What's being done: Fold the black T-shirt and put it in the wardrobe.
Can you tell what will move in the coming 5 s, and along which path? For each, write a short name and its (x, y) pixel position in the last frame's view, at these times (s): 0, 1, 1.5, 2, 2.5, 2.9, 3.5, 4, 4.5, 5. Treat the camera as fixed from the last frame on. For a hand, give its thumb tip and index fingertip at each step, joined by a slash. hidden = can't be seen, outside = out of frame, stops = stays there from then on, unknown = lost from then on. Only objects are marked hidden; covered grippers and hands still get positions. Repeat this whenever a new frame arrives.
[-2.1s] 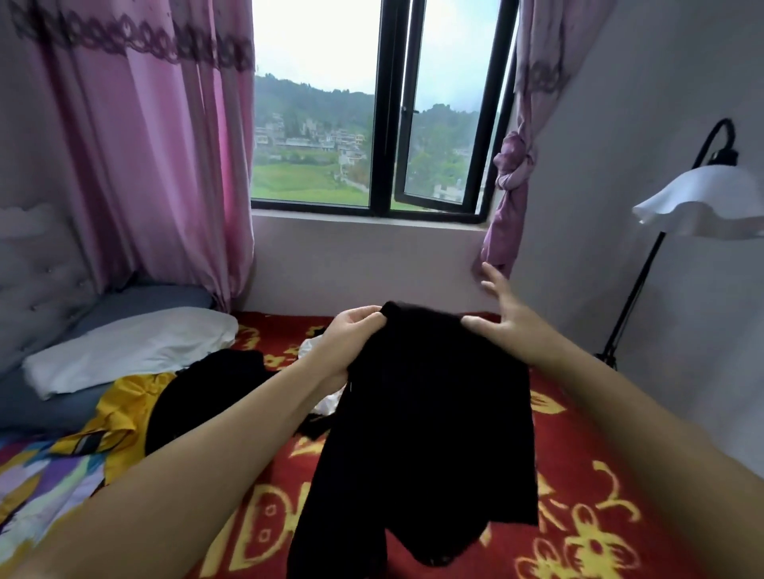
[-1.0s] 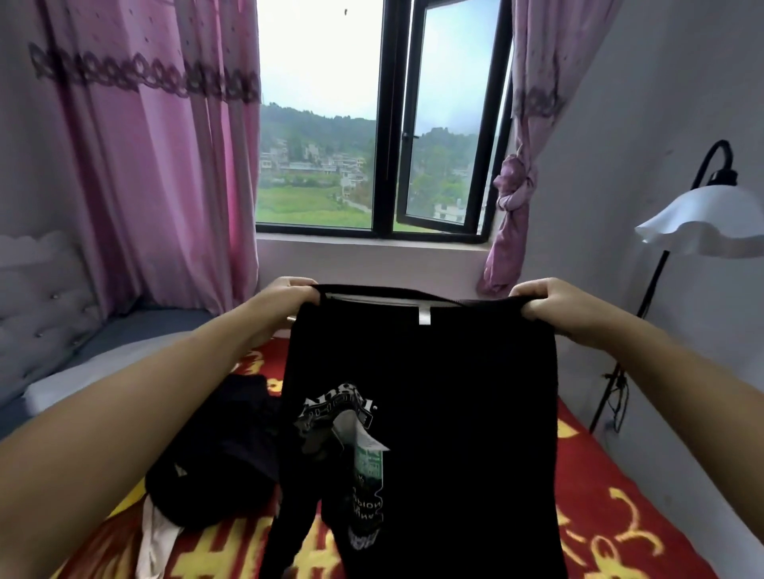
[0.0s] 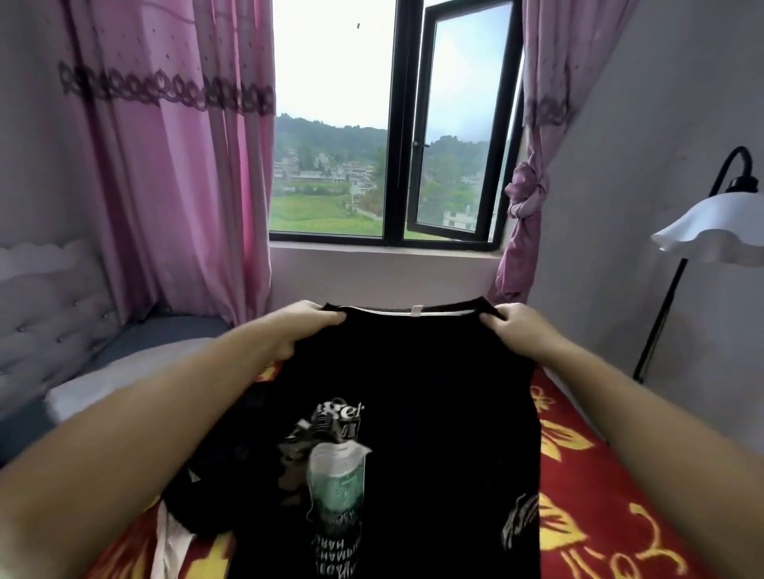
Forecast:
black printed T-shirt: (400, 442) (369, 430) (368, 433) (384, 416) (385, 402) (323, 553) outside outside outside outside
left hand: (347, 321)/(346, 332) (407, 263)/(416, 258) (331, 272)/(336, 268) (320, 298)/(331, 297) (289, 281)/(313, 270) outside outside outside outside (375, 571)/(368, 539)
right hand: (479, 316)/(481, 326) (411, 401)/(403, 381) (476, 376)/(463, 383) (495, 466)/(494, 469) (508, 373)/(479, 379) outside (465, 571)/(489, 568) (513, 548)/(515, 540) (434, 518)/(439, 528) (433, 499)/(430, 495)

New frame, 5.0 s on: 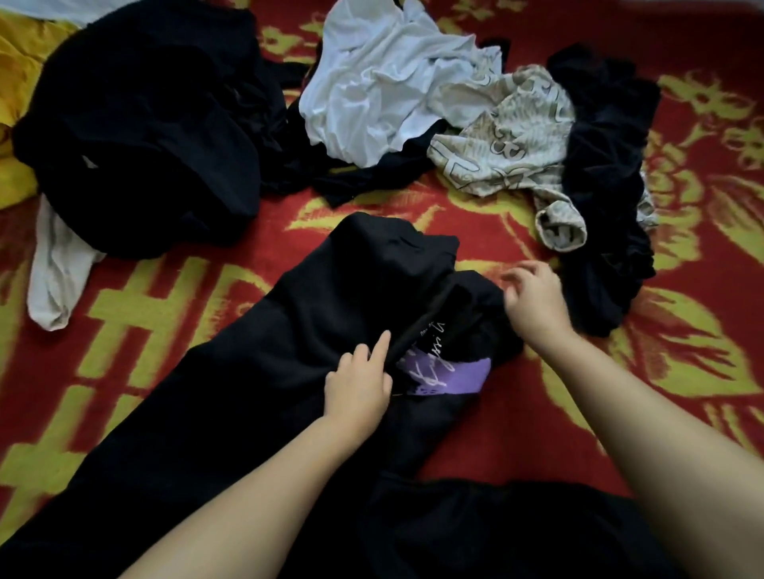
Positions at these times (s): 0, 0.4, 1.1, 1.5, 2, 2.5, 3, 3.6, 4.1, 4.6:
black printed T-shirt: (292, 430) (299, 406) (305, 415) (313, 449) (323, 451) (294, 415) (305, 401) (322, 442) (348, 406) (303, 536)
left hand: (383, 366)/(380, 320) (379, 393)/(390, 351) (422, 454)/(419, 394) (413, 489)/(408, 430) outside (187, 509)/(207, 472) (138, 499)/(144, 477) (207, 395)/(235, 417) (208, 484)/(278, 456) (232, 457)/(252, 462)
right hand: (509, 288)/(503, 277) (459, 192)/(456, 186) (460, 216)/(468, 208) (468, 354)/(472, 315) (615, 550)/(618, 556) (368, 351)/(392, 294) outside/(211, 535) (407, 541)/(431, 484) outside/(307, 485) (406, 532)/(386, 478)

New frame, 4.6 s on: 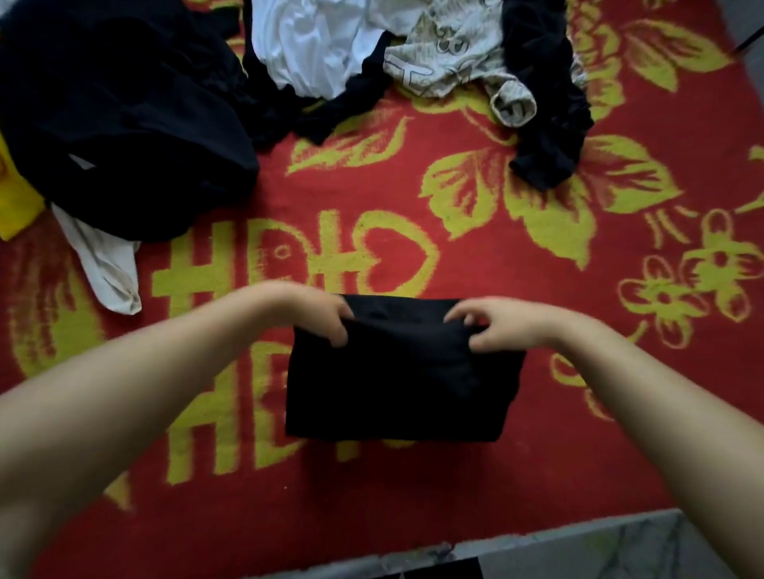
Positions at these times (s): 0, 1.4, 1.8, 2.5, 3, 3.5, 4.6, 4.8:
black printed T-shirt: (403, 372) (401, 324) (322, 425) hidden hidden hidden outside outside
left hand: (336, 340)/(348, 343) (347, 369)/(386, 326) (240, 446)/(278, 352) unknown
right hand: (470, 345)/(443, 324) (456, 371)/(424, 327) (410, 371)/(336, 333) outside unknown

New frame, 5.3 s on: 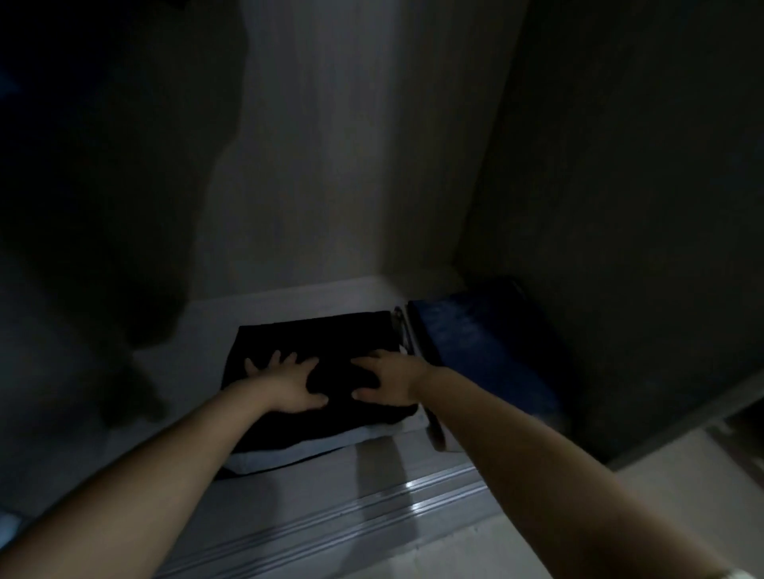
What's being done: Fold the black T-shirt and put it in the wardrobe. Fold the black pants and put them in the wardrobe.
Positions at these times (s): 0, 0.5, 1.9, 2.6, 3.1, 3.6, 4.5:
black printed T-shirt: (325, 372) (299, 295) hidden hidden hidden hidden hidden
left hand: (328, 396)/(317, 353) (431, 247)/(427, 247) unknown
right hand: (353, 394)/(350, 355) (451, 272)/(463, 295) unknown

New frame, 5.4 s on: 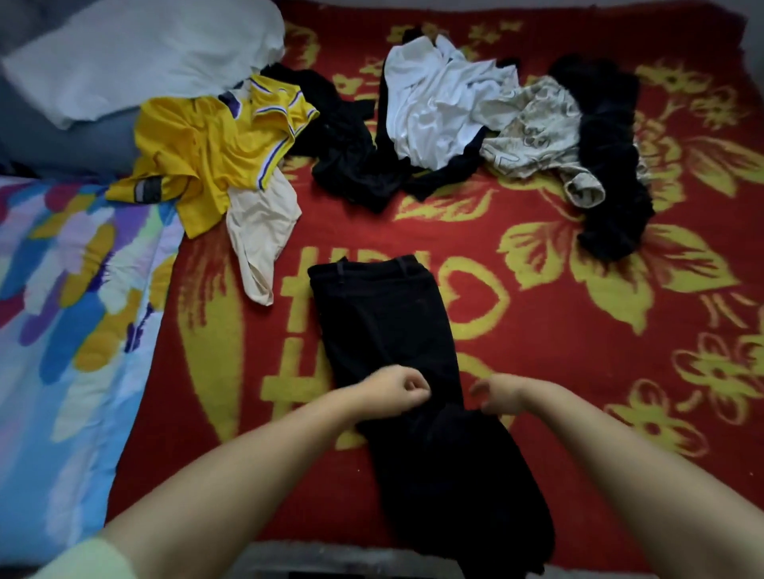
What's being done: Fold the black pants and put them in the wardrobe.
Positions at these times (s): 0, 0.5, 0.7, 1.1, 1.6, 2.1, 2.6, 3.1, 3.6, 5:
black pants: (424, 418) (399, 381) (399, 395) (409, 354) outside (315, 276) (358, 331) (401, 362) (457, 366) (355, 371)
left hand: (429, 392)/(431, 395) (334, 304)/(339, 273) (334, 317)/(345, 303) (298, 289)/(282, 282) unknown
right hand: (485, 409)/(472, 398) (400, 293)/(388, 260) (397, 320)/(386, 295) (411, 229)/(418, 227) unknown

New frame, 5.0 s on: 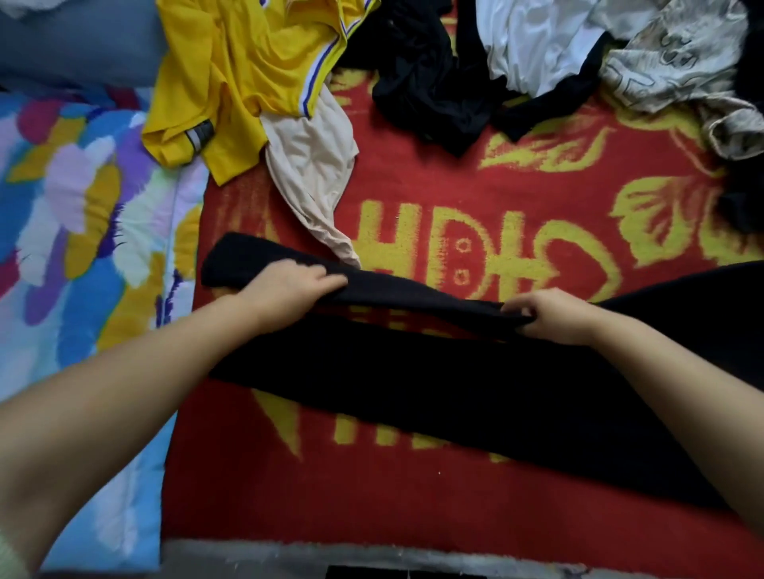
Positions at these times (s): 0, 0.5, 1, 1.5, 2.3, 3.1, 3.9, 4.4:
black pants: (442, 370) (485, 396) (543, 399) (580, 415) (559, 430) (489, 396) (395, 373) (292, 376)
left hand: (308, 292)/(338, 279) (323, 401)/(330, 365) (620, 396)/(627, 362) (631, 480)/(628, 442) (661, 404)/(640, 397) (560, 414)/(533, 374) (383, 373)/(357, 330) (243, 324)/(288, 314)
right hand: (519, 326)/(499, 313) (517, 408)/(484, 381) outside outside (617, 448)/(633, 375) (654, 432)/(657, 413) (470, 382)/(501, 353) (306, 410)/(323, 333)

